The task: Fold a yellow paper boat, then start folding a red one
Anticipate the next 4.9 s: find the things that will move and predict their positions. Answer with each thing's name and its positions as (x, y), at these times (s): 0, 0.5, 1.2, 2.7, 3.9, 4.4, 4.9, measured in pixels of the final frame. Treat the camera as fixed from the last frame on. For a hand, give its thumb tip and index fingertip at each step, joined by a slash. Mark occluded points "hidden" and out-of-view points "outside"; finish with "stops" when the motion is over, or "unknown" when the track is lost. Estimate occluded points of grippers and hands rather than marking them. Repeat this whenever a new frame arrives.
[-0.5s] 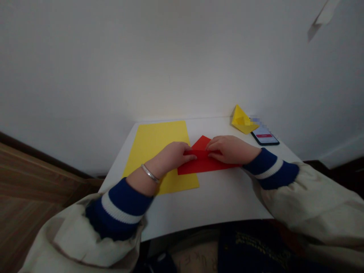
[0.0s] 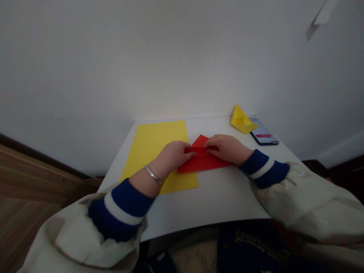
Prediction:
left hand: (194, 153)/(190, 155) (194, 156)/(187, 153) (181, 157)/(182, 153) (196, 157)/(190, 154) (192, 159)/(187, 155) (190, 160)/(186, 153) (177, 164)/(175, 156)
right hand: (208, 150)/(205, 150) (208, 150)/(207, 150) (208, 151)/(207, 150) (205, 156)/(208, 154) (221, 153)/(226, 152) (223, 152)/(229, 153) (225, 153)/(231, 151)

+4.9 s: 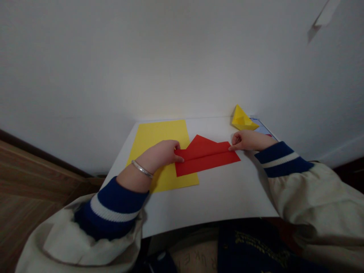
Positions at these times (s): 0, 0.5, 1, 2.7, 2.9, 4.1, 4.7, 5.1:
red folded paper: (204, 155) (203, 151) (204, 144) (203, 141) stops
left hand: (181, 160)/(178, 152) (175, 155)/(177, 145) (192, 145)/(201, 145) unknown
right hand: (230, 149)/(236, 147) (227, 147)/(227, 146) (216, 144)/(209, 146) (228, 139)/(227, 143) (227, 137)/(229, 143) (215, 143)/(209, 143) (222, 140)/(223, 144) (229, 138)/(229, 142)

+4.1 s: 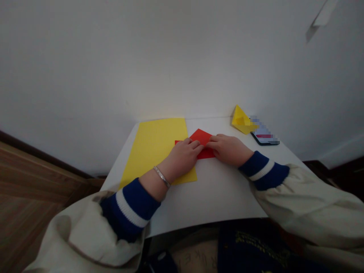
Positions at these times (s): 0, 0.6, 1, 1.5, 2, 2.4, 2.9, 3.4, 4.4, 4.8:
red folded paper: (203, 145) (202, 145) (202, 145) (202, 145) (200, 145) (200, 146) (199, 143) (203, 133) (198, 142) (205, 153)
left hand: (199, 153)/(202, 149) (193, 152)/(193, 153) (182, 152)/(182, 157) (176, 150)/(177, 155) (187, 149)/(184, 142) (189, 150)/(185, 132) (188, 142)/(178, 124) (184, 138)/(185, 134) (188, 149)/(194, 149) (192, 151)/(199, 153)
right hand: (212, 149)/(206, 148) (218, 146)/(219, 149) (225, 143)/(225, 147) (228, 142)/(229, 146) (227, 142)/(227, 145) (218, 145)/(219, 139) (218, 144)/(218, 134) (218, 135)/(221, 130) (212, 152)/(205, 148) (213, 152)/(203, 149)

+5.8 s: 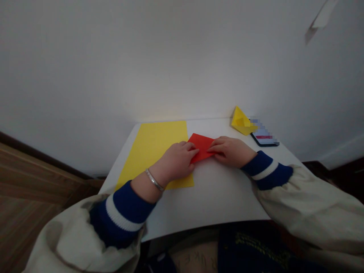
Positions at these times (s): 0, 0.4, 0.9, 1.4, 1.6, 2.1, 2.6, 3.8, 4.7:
left hand: (194, 163)/(198, 154) (195, 155)/(195, 155) (194, 154)/(189, 154) (193, 154)/(187, 153) (193, 154)/(186, 152) (191, 154)/(184, 154) (193, 154)/(188, 154) (196, 155)/(190, 153) (191, 152)/(187, 148)
right hand: (214, 155)/(207, 154) (211, 153)/(210, 153) (211, 149)/(216, 149) (215, 149)/(217, 148) (215, 149)/(218, 148) (221, 152)/(225, 152) (215, 143)/(217, 141) (207, 152)/(210, 151) (206, 152)/(211, 152)

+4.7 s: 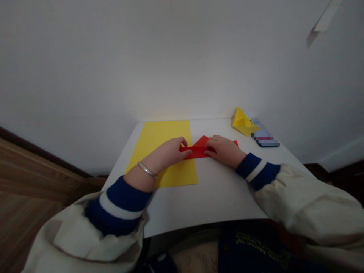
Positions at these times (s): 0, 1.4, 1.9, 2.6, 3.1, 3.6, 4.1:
left hand: (189, 152)/(186, 148) (194, 158)/(204, 161) (195, 158)/(198, 158) (194, 157)/(207, 155) (193, 160)/(203, 157) stops
right hand: (204, 152)/(209, 152) (205, 151)/(205, 149) (210, 152)/(206, 146) (209, 152)/(206, 145) (212, 154)/(210, 146) (215, 154)/(219, 150) (221, 155)/(225, 153)

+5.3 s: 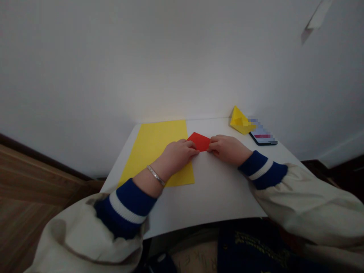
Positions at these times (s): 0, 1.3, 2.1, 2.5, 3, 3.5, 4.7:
left hand: (196, 154)/(196, 155) (177, 156)/(177, 160) (192, 152)/(193, 148) (193, 150)/(192, 149) (199, 145)/(198, 144) (198, 145)/(194, 147) (190, 142)/(188, 145)
right hand: (211, 150)/(209, 153) (225, 142)/(224, 148) (211, 146)/(212, 148) (210, 143)/(212, 143) (205, 142)/(205, 143) (209, 141)/(209, 144) (209, 141)/(207, 141)

